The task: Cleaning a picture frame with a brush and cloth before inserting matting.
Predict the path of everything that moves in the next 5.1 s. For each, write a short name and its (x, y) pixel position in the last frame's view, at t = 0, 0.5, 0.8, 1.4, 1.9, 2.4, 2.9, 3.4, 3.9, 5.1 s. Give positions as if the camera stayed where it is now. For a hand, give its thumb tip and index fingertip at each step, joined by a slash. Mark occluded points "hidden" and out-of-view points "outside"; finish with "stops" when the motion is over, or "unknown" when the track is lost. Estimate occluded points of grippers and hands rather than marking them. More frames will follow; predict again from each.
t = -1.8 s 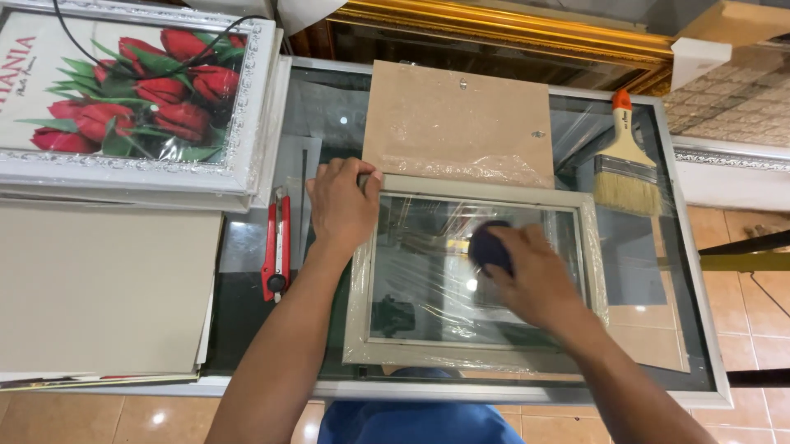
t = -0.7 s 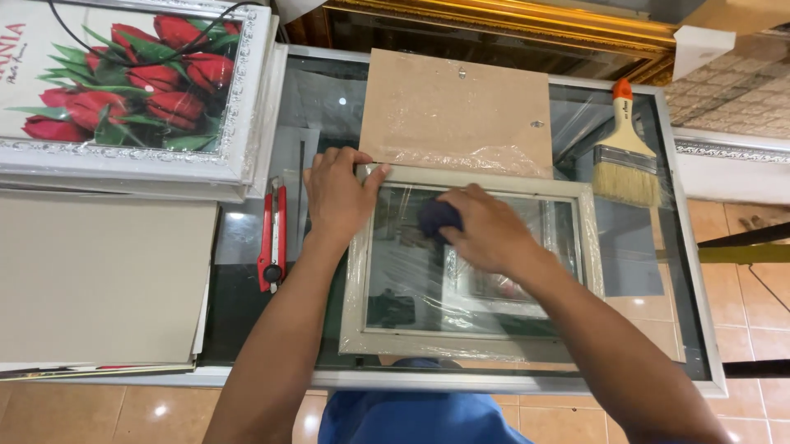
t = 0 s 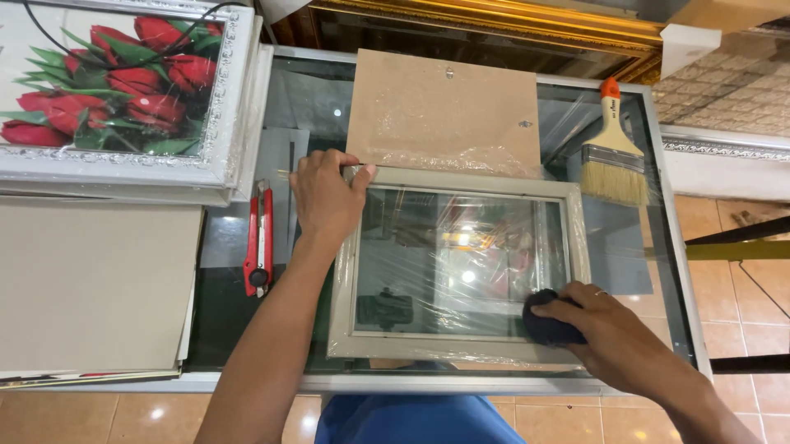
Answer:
dark navy cleaning cloth: (549, 318) (430, 288) (526, 265) (554, 251) (426, 229) (382, 209) (514, 300) (366, 232) (492, 225) (408, 285)
left hand: (369, 168)/(353, 166) (368, 168)/(353, 165) (369, 169)/(353, 167) (367, 168)/(352, 165) (368, 170)/(353, 169) (355, 164)/(350, 166) (352, 168)/(351, 167) (366, 171)/(351, 166) stops
right hand: (571, 346)/(540, 315) (443, 316)/(422, 278) (522, 288)/(517, 249) (551, 267)/(558, 236) (426, 249)/(434, 213) (382, 225)/(388, 196) (514, 324)/(514, 288) (367, 245)/(379, 220) (487, 235)/(503, 217) (412, 311)/(399, 274)

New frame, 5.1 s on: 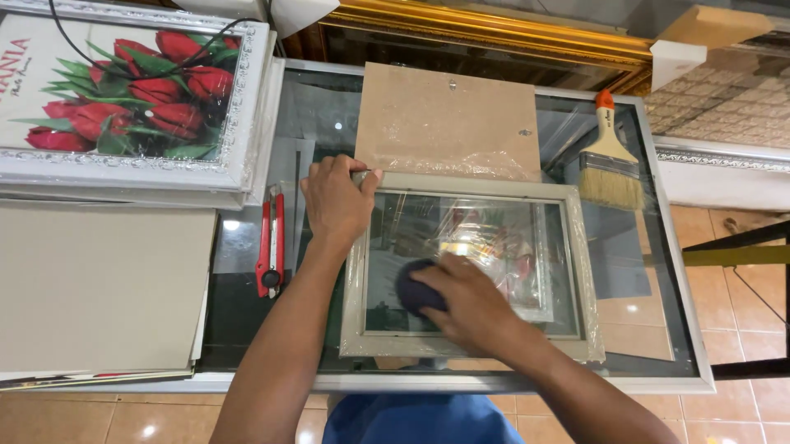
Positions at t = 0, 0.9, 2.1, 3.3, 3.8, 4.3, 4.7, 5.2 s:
dark navy cleaning cloth: (420, 289) (422, 250) (486, 228) (448, 231) (404, 215) (548, 252) (395, 243) (554, 268)
left hand: (377, 174)/(363, 172) (379, 176)/(366, 174) (423, 197)/(415, 194) (459, 226)/(449, 193) (410, 204)/(386, 184) (562, 224)/(536, 209) (403, 215)/(378, 204) (566, 242)/(544, 229)
right hand: (423, 314)/(411, 278) (420, 272)/(426, 238) (473, 236)/(492, 197) (482, 246)/(499, 215) (572, 217)/(581, 198) (566, 217)/(579, 192) (569, 215)/(577, 191) (563, 219)/(573, 197)

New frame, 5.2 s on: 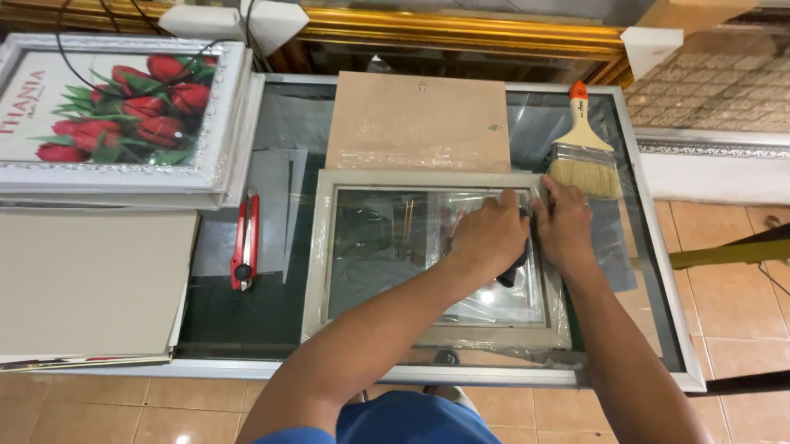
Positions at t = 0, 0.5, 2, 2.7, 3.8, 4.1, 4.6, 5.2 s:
dark navy cleaning cloth: (516, 249) (384, 249) (375, 291) (497, 296) (354, 246) (474, 242) (354, 231) (511, 223)
left hand: (523, 221)/(505, 212) (386, 227)/(367, 224) (381, 269)/(364, 263) (507, 264)/(492, 255) (346, 211)/(330, 214) (477, 205)/(461, 197) (350, 196)/(331, 195) (530, 183)/(520, 176)

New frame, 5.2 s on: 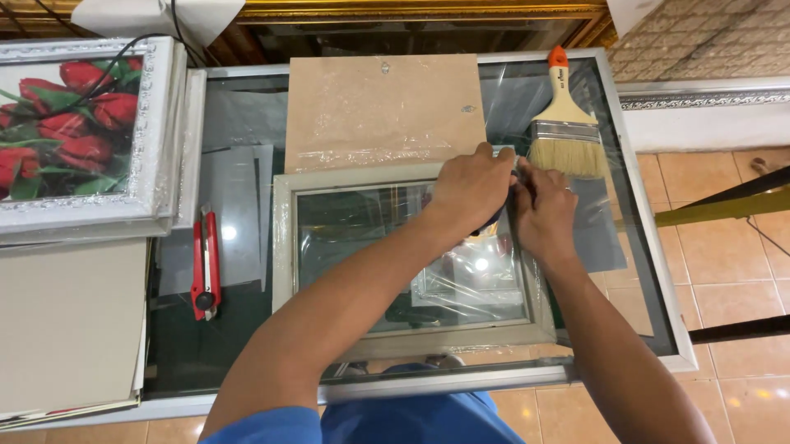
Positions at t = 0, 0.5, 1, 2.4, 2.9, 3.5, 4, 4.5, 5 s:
dark navy cleaning cloth: (491, 217) (505, 300) (453, 307) (399, 313) (379, 317) (349, 248) (503, 301) (333, 280) (519, 210)
left hand: (509, 173)/(498, 165) (500, 318)/(506, 288) (446, 325)/(456, 299) (391, 332)/(404, 302) (372, 336)/(389, 308) (348, 268)/(345, 230) (484, 306)/(506, 303) (347, 275)/(320, 242) (279, 193)/(273, 176)
right hand: (516, 186)/(518, 162) (512, 187)/(518, 162) (512, 185)/(522, 160) (516, 187)/(527, 163) (516, 188)/(526, 163) (516, 187)/(526, 163) (518, 188)/(526, 162) (515, 182)/(531, 155) (522, 222)/(528, 176)

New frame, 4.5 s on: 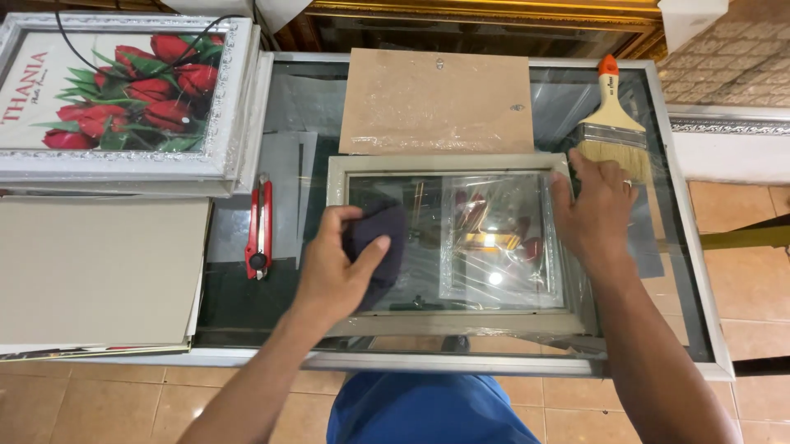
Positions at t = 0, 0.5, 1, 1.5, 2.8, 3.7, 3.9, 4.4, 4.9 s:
dark navy cleaning cloth: (377, 249) (559, 201) (352, 194) (427, 209) (541, 227) (499, 216) (405, 252) (417, 274) (398, 289)
left hand: (391, 245)/(367, 214) (329, 169)/(324, 153) (341, 162)/(342, 159) (341, 162)/(339, 158) (350, 161)/(344, 161) stops
right hand: (553, 179)/(571, 155) (561, 213)/(571, 170) (360, 210)/(363, 186) (426, 231)/(428, 196) (532, 233)/(547, 209) (497, 230)/(508, 202) (410, 272)/(400, 238) (425, 294)/(409, 264) (415, 310)/(391, 278)

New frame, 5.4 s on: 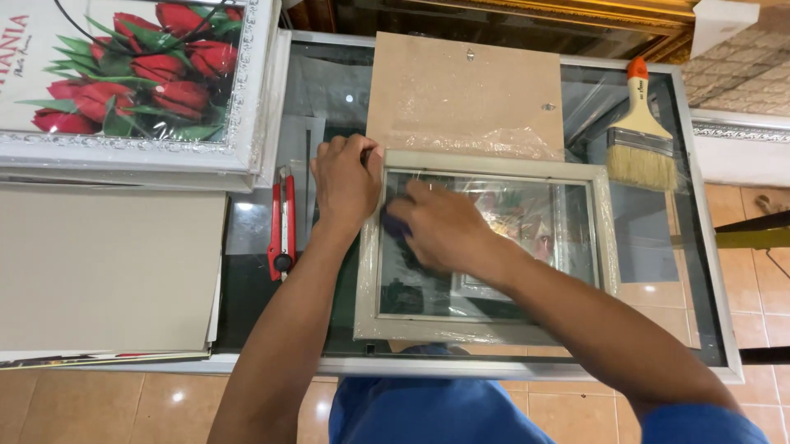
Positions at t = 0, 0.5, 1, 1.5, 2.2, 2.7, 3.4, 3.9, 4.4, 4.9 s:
dark navy cleaning cloth: (395, 218) (397, 184) (591, 208) (511, 293) (593, 282) (389, 251) (421, 229) (579, 236) (425, 204) (458, 195)
right hand: (410, 239)/(399, 213) (404, 198)/(401, 178) (586, 211)/(578, 190) (523, 314)/(503, 289) (590, 301)/(586, 265) (390, 271)/(383, 237) (422, 240)/(427, 209) (568, 248)/(586, 222) (424, 221)/(432, 189) (461, 214)/(468, 183)

